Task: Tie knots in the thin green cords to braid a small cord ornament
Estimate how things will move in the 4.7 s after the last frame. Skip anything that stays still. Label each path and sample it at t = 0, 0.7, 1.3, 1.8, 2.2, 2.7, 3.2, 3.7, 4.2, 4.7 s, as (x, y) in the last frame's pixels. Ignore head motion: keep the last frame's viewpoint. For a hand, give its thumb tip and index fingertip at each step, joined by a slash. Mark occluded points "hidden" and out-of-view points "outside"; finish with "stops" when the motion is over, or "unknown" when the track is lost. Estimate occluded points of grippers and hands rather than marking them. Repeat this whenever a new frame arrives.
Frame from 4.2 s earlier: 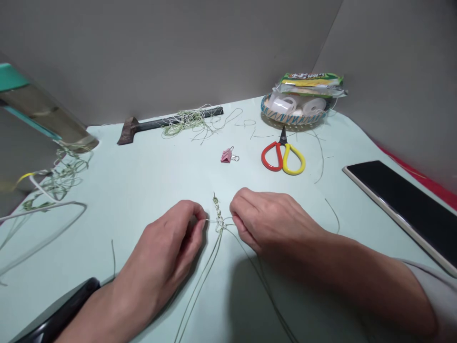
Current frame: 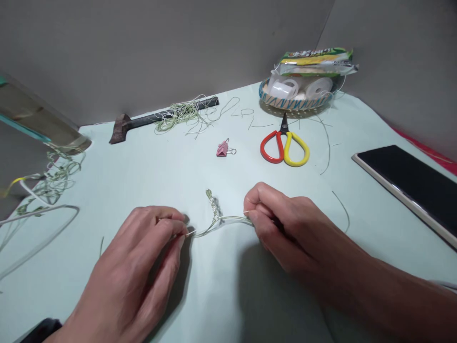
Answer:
left hand: (177, 241)/(192, 239) (221, 213)/(225, 221) (227, 211)/(216, 234) (222, 214)/(212, 237) (217, 215)/(219, 230) (219, 219)/(215, 235) (220, 218)/(217, 235) (220, 217)/(210, 232) (219, 219)/(208, 237) (217, 217)/(214, 236)
right hand: (256, 213)/(259, 228) (244, 222)/(254, 240) (248, 231)/(235, 221) (259, 225)/(246, 214) (254, 224)/(238, 219) (242, 218)/(247, 235) (228, 214)/(228, 225) (230, 217)/(231, 232) (235, 213)/(237, 229) (226, 216)/(225, 225)

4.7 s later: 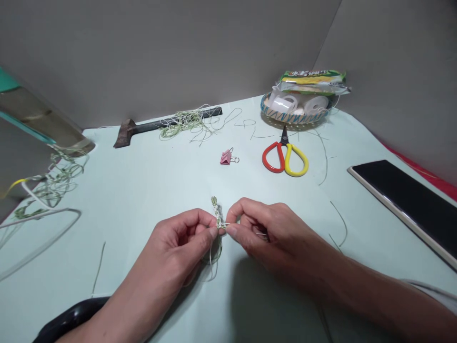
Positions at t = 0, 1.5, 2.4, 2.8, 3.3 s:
left hand: (223, 224)/(219, 243) (220, 220)/(213, 245) (215, 222)/(215, 233) (226, 221)/(221, 235) (220, 226)/(211, 243)
right hand: (232, 224)/(230, 232) (234, 228)/(238, 241) (236, 226)/(238, 241) (232, 226)/(235, 239) (211, 206)/(211, 188)

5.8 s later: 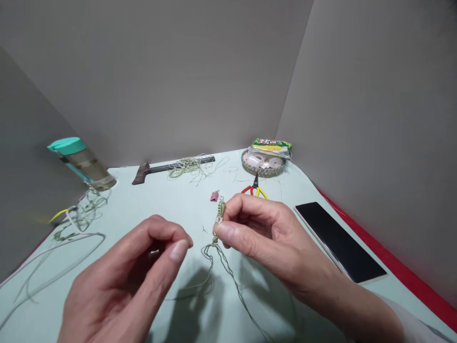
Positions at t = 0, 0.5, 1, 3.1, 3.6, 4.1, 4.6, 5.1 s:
green braided cord ornament: (217, 228) (196, 258) (184, 292) (199, 299) stops
right hand: (208, 234)/(230, 243) (221, 271)/(197, 276) (199, 284)/(190, 262) (217, 283)/(206, 300) (222, 277)/(214, 289) (220, 278)/(210, 291) (220, 290)/(216, 300) (220, 280)/(204, 293)

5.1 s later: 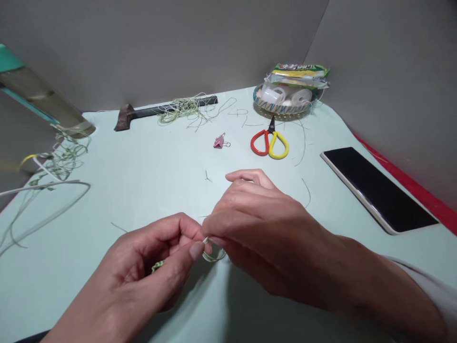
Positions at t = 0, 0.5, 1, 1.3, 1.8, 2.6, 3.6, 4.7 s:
green braided cord ornament: (202, 247) (202, 242) (199, 243) (201, 244) (205, 247) (203, 239) (171, 240) (184, 239)
left hand: (209, 240)/(198, 262) (208, 228)/(208, 251) (206, 247)/(196, 253) (200, 239)/(195, 256) (207, 241)/(197, 264) (202, 209)/(202, 223) (176, 225)/(168, 253) (188, 234)/(183, 254)
right hand: (229, 228)/(206, 243) (230, 223)/(228, 263) (234, 219)/(219, 239) (233, 226)/(219, 239) (224, 228)/(216, 245) (229, 228)/(210, 243) (249, 181)/(234, 184) (200, 242)/(197, 273)

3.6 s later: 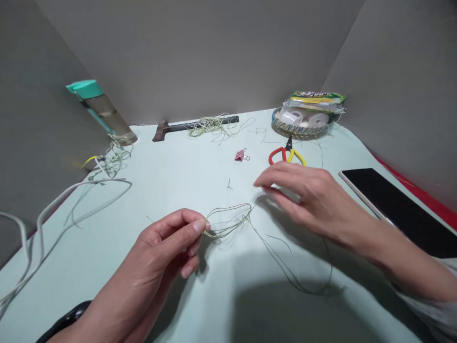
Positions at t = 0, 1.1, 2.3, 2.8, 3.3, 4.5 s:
green braided cord ornament: (206, 230) (214, 233) (218, 236) (223, 237) (215, 229) (222, 251)
left hand: (211, 218)/(203, 240) (216, 229)/(212, 245) (220, 230)/(218, 249) (225, 231)/(225, 250) (221, 222)/(216, 239) (227, 238)/(223, 259)
right hand: (271, 189)/(256, 191) (227, 236)/(224, 262) (225, 244)/(227, 258) (235, 236)/(240, 247) (277, 218)/(281, 235) (318, 171)/(302, 172)

